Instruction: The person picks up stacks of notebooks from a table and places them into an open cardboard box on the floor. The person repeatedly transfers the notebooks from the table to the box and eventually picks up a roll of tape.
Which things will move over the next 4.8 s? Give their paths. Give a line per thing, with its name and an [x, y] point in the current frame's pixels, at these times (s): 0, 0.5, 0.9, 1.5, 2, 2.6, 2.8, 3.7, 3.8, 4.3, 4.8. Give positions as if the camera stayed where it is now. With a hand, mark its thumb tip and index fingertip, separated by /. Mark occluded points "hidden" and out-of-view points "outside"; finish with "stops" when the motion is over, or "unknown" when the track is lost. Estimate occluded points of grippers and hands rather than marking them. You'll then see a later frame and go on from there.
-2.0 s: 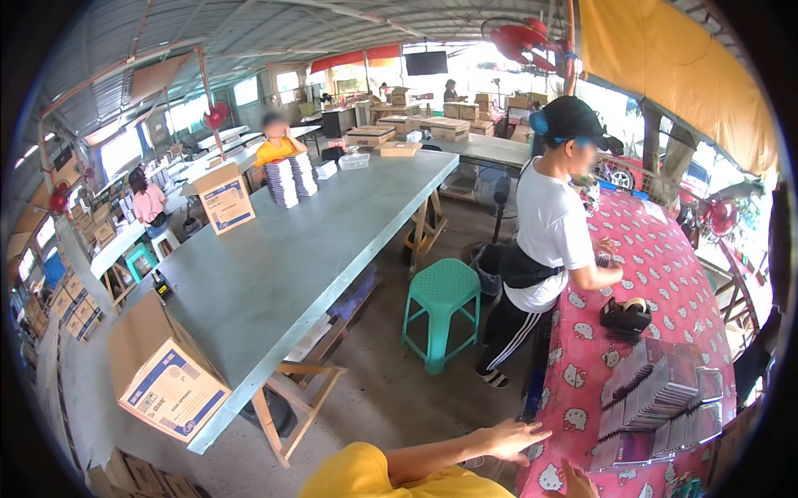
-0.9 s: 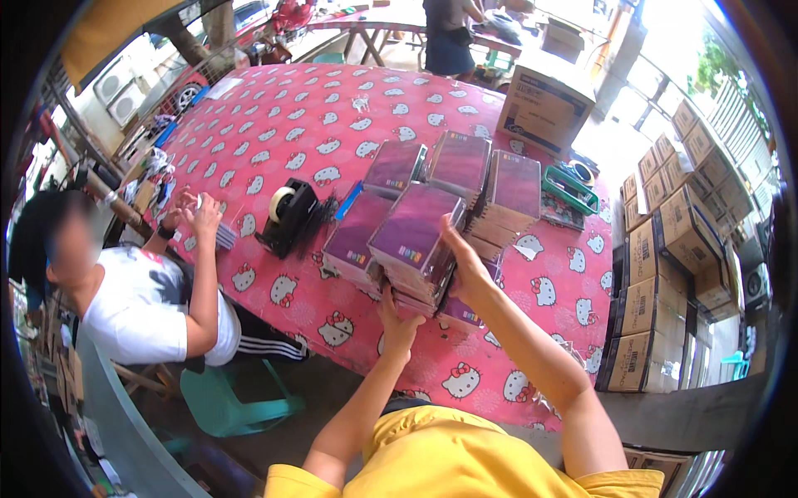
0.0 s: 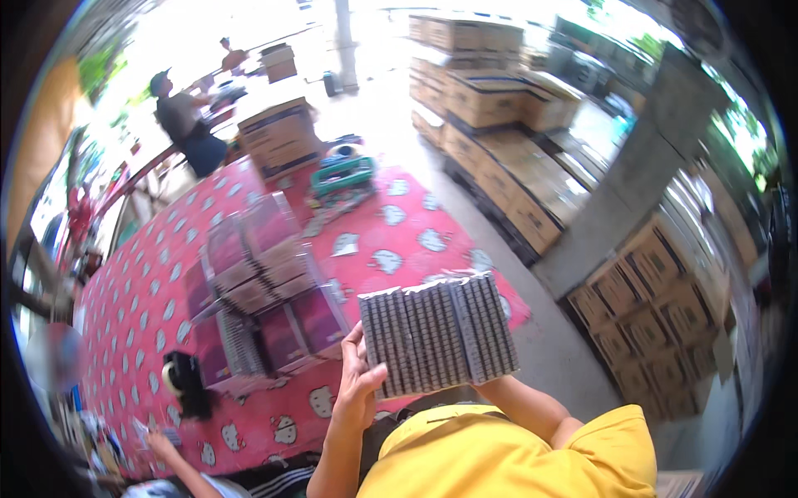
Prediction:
wrapped purple notebook bundle: [401, 342] [671, 354] [717, 322] [719, 271] [703, 295] [709, 297] [713, 301] [710, 314] [714, 313] [725, 308] [729, 307]
wrapped purple notebook bundle: [476, 329] [676, 382] [715, 394] [746, 325] [718, 324] [725, 333] [722, 336] [710, 345] stops
left hand: [387, 370]/[371, 320] [662, 363]/[651, 332] [700, 297]/[708, 316] [719, 267]/[719, 261] [716, 300]/[706, 287] [718, 305]/[714, 294] [722, 301]/[717, 292] [721, 311]/[712, 300] [723, 309]/[716, 298] [731, 307]/[728, 297] [734, 307]/[732, 298]
right hand: [489, 310]/[442, 304] [669, 401]/[660, 378] [702, 429]/[706, 411] [744, 332]/[738, 332] [712, 327]/[710, 331] [711, 340]/[721, 333] [708, 342]/[718, 334] [701, 357]/[704, 346] [700, 357]/[702, 346] [701, 338]/[701, 344] [699, 356]/[710, 339]

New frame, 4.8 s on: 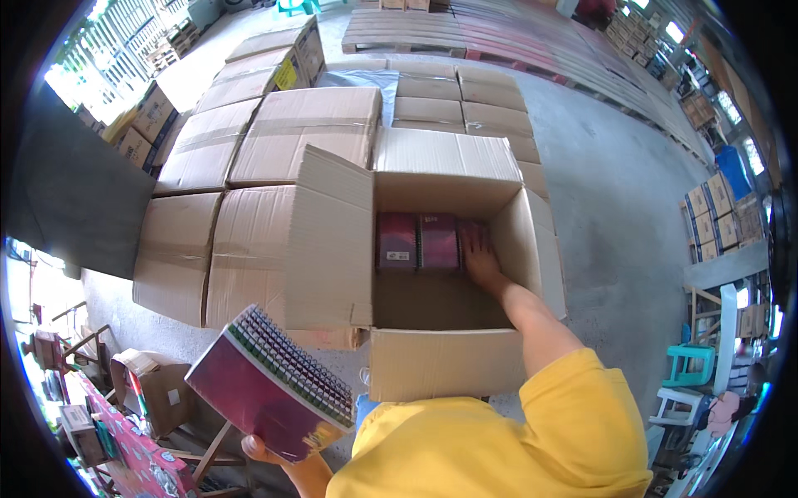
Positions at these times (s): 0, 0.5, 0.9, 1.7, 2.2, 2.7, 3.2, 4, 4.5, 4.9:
wrapped purple notebook bundle: [271, 385] [256, 381] [237, 371] [302, 348] [450, 299] [431, 299] [431, 299] [431, 299] [431, 299] hidden
wrapped purple notebook bundle: [473, 244] [492, 232] [440, 298] [388, 291] [388, 291] [388, 291] [388, 291] [388, 291] [388, 291] hidden
wrapped purple notebook bundle: [438, 242] [438, 242] [438, 242] [438, 242] [438, 242] [438, 242] [446, 241] [470, 250] [472, 249] hidden
left hand: [239, 439]/[239, 390] [220, 433]/[227, 392] [211, 419]/[219, 377] [285, 392]/[287, 342] [407, 366]/[401, 324] [406, 357]/[402, 325] [408, 357]/[404, 325] [405, 362]/[403, 332] [400, 360]/[402, 335] [385, 368]/[387, 334]
right hand: [470, 260]/[468, 227] [490, 250]/[488, 227] [442, 318]/[438, 288] [396, 310]/[388, 304] [451, 285]/[452, 297] [452, 280]/[470, 272] [446, 269]/[468, 215] [476, 265]/[474, 240] [468, 270]/[466, 238] [466, 251]/[466, 232]

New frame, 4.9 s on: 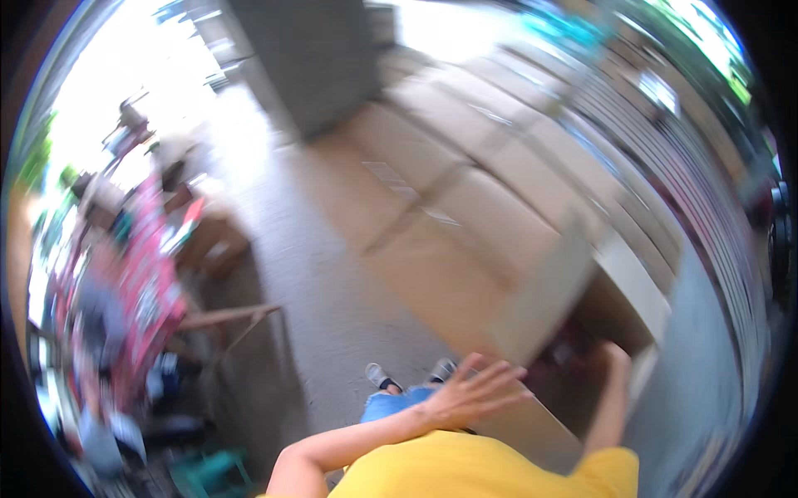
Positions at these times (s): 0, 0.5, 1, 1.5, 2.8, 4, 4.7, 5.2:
wrapped purple notebook bundle: hidden [114, 313] [114, 313] [112, 306] [121, 322] [293, 478] [620, 389] [575, 316]
wrapped purple notebook bundle: hidden [108, 325] [108, 325] [106, 317] [115, 333] [174, 299] [353, 257] [365, 343]
left hand: [487, 408]/[525, 390] [236, 367]/[192, 346] [143, 346]/[136, 350] [110, 338]/[119, 342] [119, 335]/[126, 331] [174, 291]/[201, 302] [335, 246]/[395, 236] [334, 339]/[384, 302]
right hand: [586, 363]/[595, 349] [203, 377]/[160, 366] [113, 310]/[119, 314] [113, 303]/[129, 304] [120, 318]/[137, 314] outside [627, 402]/[622, 386] [579, 312]/[583, 310]

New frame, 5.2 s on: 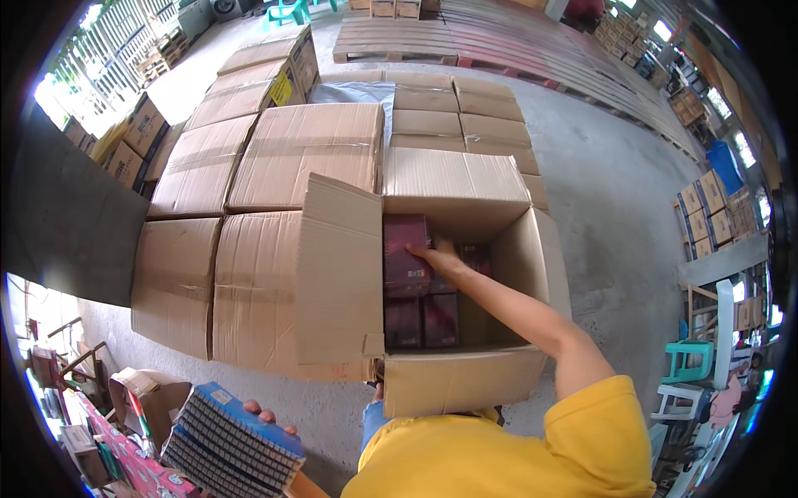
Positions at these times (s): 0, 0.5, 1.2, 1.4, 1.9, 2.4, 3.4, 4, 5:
wrapped purple notebook bundle: [407, 253] [420, 250] [478, 314] [481, 317] [477, 319] [467, 325] stops
wrapped purple notebook bundle: [232, 446] [250, 435] [210, 433] [205, 425] [463, 327] [451, 259] hidden hidden hidden
left hand: [219, 456]/[226, 405] [237, 449]/[247, 396] [195, 436]/[203, 396] [189, 423]/[207, 386] [452, 339]/[417, 269] [312, 383]/[267, 293] outside outside outside
right hand: [407, 246]/[417, 235] [405, 259]/[438, 211] [475, 335]/[480, 286] [478, 341]/[471, 295] [521, 341]/[488, 264] [465, 247]/[452, 250] [248, 484]/[202, 447] outside unknown

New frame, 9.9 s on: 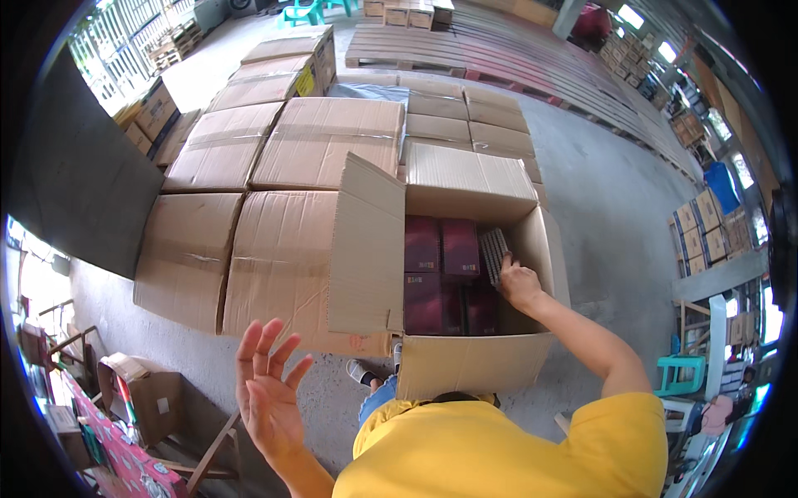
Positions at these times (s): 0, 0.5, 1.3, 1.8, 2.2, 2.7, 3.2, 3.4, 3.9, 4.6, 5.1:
wrapped purple notebook bundle: [496, 258] [495, 253] [500, 291] [499, 257] [501, 253] hidden hidden hidden hidden hidden hidden
left hand: [254, 381]/[258, 321] [374, 383]/[362, 317] [309, 408]/[291, 353] [331, 390]/[310, 338] [336, 381]/[313, 332] [302, 464]/[265, 413] outside unknown
right hand: [502, 286]/[509, 252] [486, 287]/[505, 243] [498, 308]/[493, 278] [499, 286]/[501, 258] [477, 245]/[482, 241] [484, 192]/[484, 175] outside outside unknown

